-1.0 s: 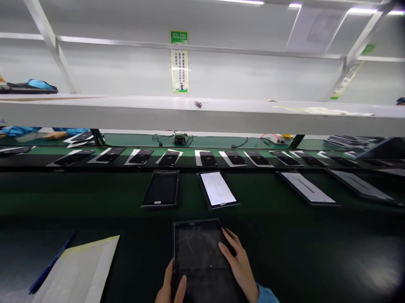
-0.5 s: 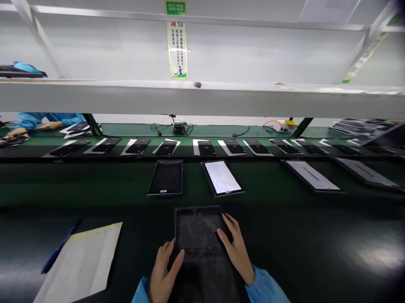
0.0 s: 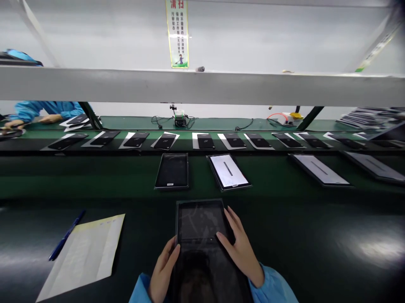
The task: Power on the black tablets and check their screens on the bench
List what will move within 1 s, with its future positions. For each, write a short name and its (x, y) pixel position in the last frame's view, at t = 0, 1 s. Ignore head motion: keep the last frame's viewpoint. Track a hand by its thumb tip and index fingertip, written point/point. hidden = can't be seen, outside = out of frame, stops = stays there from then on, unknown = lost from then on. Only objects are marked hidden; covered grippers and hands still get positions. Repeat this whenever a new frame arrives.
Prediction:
left hand: (178, 242)/(180, 236) (184, 250)/(178, 232)
right hand: (220, 230)/(224, 209) (187, 204)/(184, 200)

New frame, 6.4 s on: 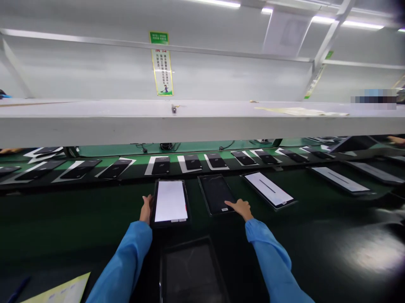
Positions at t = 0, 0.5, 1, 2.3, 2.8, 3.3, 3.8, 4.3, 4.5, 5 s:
black tablet: (170, 201) (180, 219) stops
black tablet: hidden hidden (191, 295) outside outside outside outside stops
left hand: (145, 194)/(153, 193) (147, 267)/(167, 243) (158, 302)/(156, 284) outside/(155, 282) outside/(157, 301) outside outside outside outside outside

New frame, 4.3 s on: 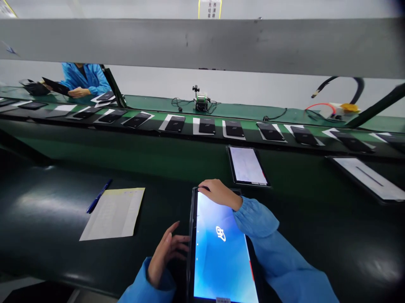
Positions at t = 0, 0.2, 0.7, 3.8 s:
left hand: (172, 231)/(177, 223) (181, 236)/(180, 222) (203, 240)/(191, 223) (196, 232)/(193, 243)
right hand: (200, 188)/(197, 191) (199, 187)/(197, 189) (200, 188)/(198, 189) (277, 221)/(266, 216)

